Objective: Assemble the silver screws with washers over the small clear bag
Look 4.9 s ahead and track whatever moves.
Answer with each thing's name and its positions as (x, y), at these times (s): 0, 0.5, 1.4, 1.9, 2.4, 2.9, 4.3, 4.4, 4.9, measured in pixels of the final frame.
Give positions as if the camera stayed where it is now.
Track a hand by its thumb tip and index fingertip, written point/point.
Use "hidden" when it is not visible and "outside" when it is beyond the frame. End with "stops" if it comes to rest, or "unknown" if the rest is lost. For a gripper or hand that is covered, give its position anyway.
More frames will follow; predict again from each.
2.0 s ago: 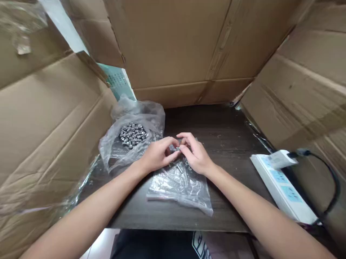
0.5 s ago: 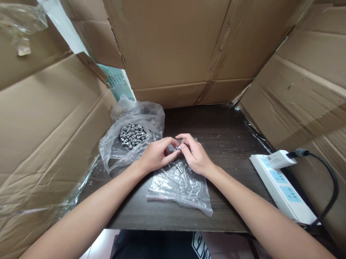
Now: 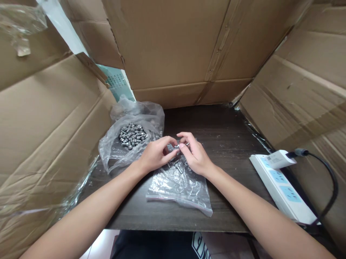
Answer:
left hand: (176, 150)/(176, 146) (177, 150)/(176, 146) (176, 150)/(177, 146) (176, 150)/(176, 146) (176, 150)/(177, 146) (176, 150)/(178, 145) (176, 151)/(176, 147) (176, 151)/(176, 147) (177, 151)/(177, 139)

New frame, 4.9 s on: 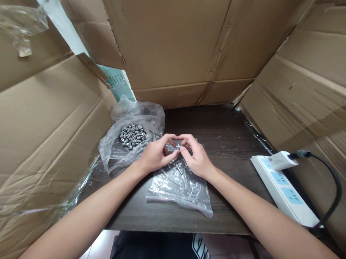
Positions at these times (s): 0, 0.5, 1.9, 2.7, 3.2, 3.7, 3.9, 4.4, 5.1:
silver screw with washers: (178, 146) (179, 147) (179, 146) (178, 146) (182, 148) (185, 152) (186, 153) (187, 152) (183, 148)
left hand: (177, 151)/(177, 139) (177, 151)/(181, 138) (177, 151)/(181, 139) (177, 151)/(180, 141) (177, 151)/(177, 142) (176, 149)/(177, 147) (177, 149)/(177, 148) (176, 150)/(178, 146) (176, 148)/(175, 147)
right hand: (182, 147)/(178, 140) (182, 147)/(177, 140) (182, 147)/(177, 140) (181, 148)/(176, 139) (183, 148)/(176, 142) (186, 148)/(179, 151) (186, 148)/(179, 151) (187, 147)/(179, 150) (185, 145)/(180, 140)

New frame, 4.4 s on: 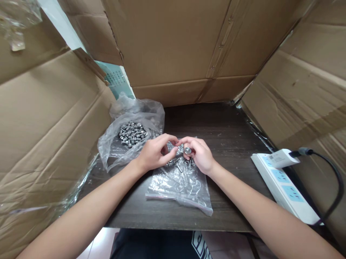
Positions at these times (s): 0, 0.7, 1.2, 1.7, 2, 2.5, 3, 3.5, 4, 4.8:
silver screw with washers: (187, 150) (182, 146) (178, 145) stops
right hand: (187, 145)/(179, 147) (185, 143)/(180, 138) (180, 144)/(178, 138) (181, 145)/(178, 138) (181, 146)/(178, 138) (181, 142)/(177, 140) (180, 143)/(178, 139) (179, 141)/(177, 140) (181, 142)/(177, 139) (180, 145)/(176, 141)

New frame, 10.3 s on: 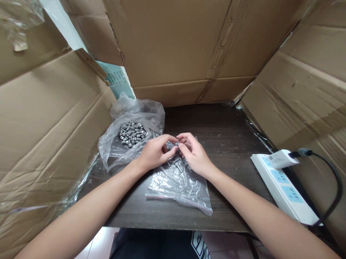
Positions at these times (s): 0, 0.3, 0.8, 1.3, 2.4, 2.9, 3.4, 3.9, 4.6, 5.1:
silver screw with washers: (178, 144) (178, 147) (178, 148) (178, 148) (178, 147) (178, 145) (178, 147) (182, 148) (140, 130) hidden
left hand: (175, 147)/(176, 143) (177, 150)/(177, 146) (177, 151)/(176, 147) (177, 151)/(176, 147) (177, 150)/(176, 147) (177, 148)/(176, 145) (177, 150)/(176, 146) (180, 149)/(181, 148) (136, 128)/(133, 127) (162, 163)/(170, 162)
right hand: (179, 144)/(176, 139) (179, 142)/(176, 140) (180, 143)/(175, 141) (180, 144)/(175, 142) (180, 145)/(176, 141) (180, 145)/(176, 138) (177, 144)/(176, 139) (183, 141)/(179, 136) (190, 136)/(186, 133) (182, 141)/(191, 150)

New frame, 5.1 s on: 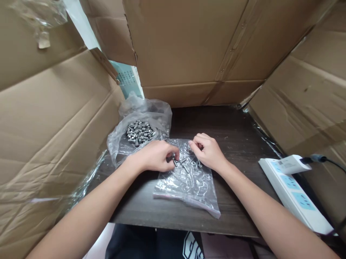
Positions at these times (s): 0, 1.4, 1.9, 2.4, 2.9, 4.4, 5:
silver screw: (175, 161) (184, 147) stops
small silver washer: hidden hidden hidden hidden hidden (194, 143) (186, 144)
left hand: (169, 162)/(177, 162) (183, 147)/(184, 145) (184, 146)/(184, 145) (184, 147)/(183, 148) (183, 147)/(183, 149) (183, 147)/(181, 149) (183, 147)/(180, 151)
right hand: (190, 141)/(199, 151) (190, 150)/(187, 149) (189, 150)/(187, 150) (190, 145)/(188, 146) (188, 146)/(184, 146) (195, 144)/(192, 144) (189, 145)/(188, 145)

